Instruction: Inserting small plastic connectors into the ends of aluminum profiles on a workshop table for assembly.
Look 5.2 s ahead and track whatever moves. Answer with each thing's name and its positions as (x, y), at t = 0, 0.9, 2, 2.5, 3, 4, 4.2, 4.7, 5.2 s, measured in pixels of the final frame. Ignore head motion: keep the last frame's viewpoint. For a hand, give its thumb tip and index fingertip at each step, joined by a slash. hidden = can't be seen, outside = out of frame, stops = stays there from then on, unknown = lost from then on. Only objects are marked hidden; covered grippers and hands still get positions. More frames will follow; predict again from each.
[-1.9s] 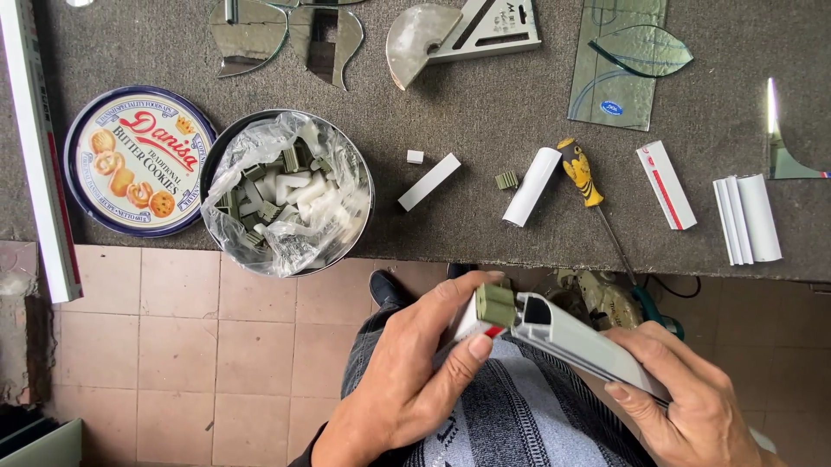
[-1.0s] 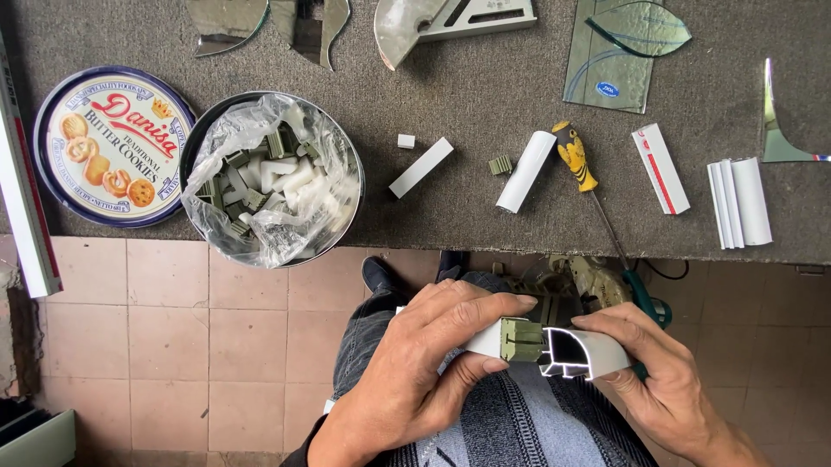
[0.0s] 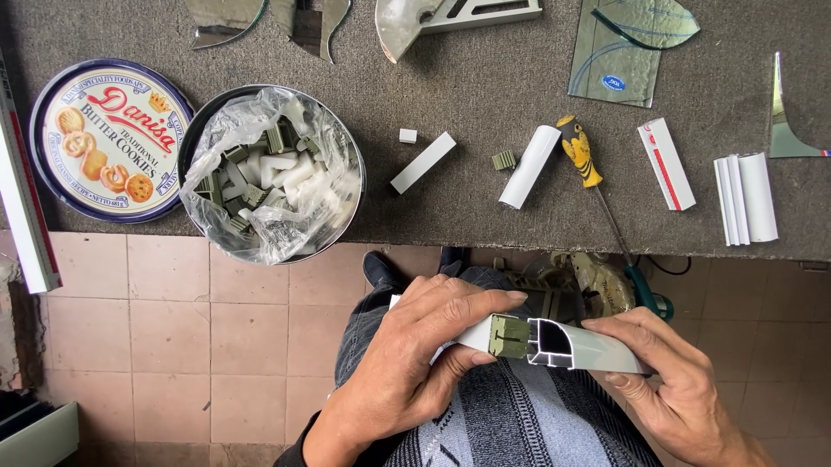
long rounded aluminum profile: (593, 350) (594, 360) (672, 103) outside (707, 128) (652, 204) (664, 218) (698, 339) (648, 218)
left hand: (495, 355)/(517, 301) (488, 351)/(494, 309) unknown
right hand: (608, 373)/(589, 324) (627, 391)/(603, 350) (683, 147)/(619, 178) unknown

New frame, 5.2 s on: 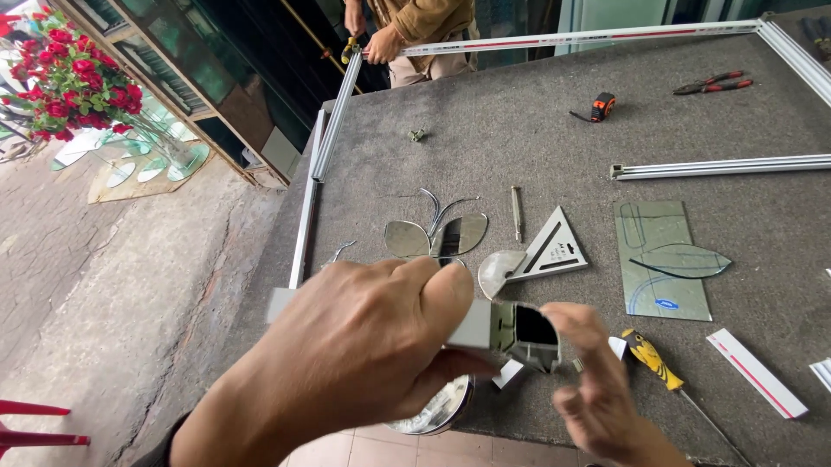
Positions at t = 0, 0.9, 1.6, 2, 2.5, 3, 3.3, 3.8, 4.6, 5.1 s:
short aluminum profile with green connector: (457, 326) (496, 236) (491, 221) (494, 223) (452, 251) (440, 332) (486, 354) (503, 343) (551, 332) (495, 391)
long rounded aluminum profile: (536, 345) (566, 306) (553, 301) (556, 281) (543, 291) (574, 333) (565, 354) (568, 346) (618, 339) (683, 332)
yellow and black screwdriver: (671, 380) outside (700, 187) (732, 198) (813, 206) (769, 270) (588, 290) (640, 318) outside (788, 396)
left hand: (494, 354)/(427, 317) (523, 264)/(462, 244) (514, 249)/(464, 233) (520, 247)/(472, 230) (485, 278)/(426, 273) (468, 347)/(439, 338) (508, 374)/(483, 358) (519, 361)/(480, 359) (572, 354)/(530, 341) (523, 389)/(511, 356)
right hand: (560, 381)/(544, 320) outside (815, 143)/outside (766, 267)/(724, 239) (807, 253)/(750, 257) (770, 337)/(714, 349) (686, 319)/(658, 318) (737, 356)/(711, 344) outside outside

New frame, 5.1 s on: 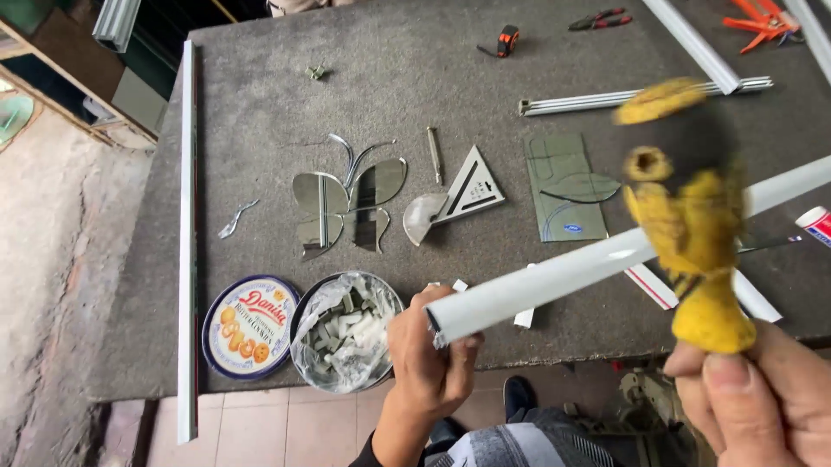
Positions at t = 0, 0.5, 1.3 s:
short aluminum profile with green connector: (439, 345) (423, 337) (460, 338)
long rounded aluminum profile: (623, 252) (587, 237) (545, 212)
yellow and black screwdriver: (708, 298) (639, 301) (589, 302)
left hand: (470, 338)/(452, 305) (437, 321)/(442, 310) (442, 290)/(440, 295)

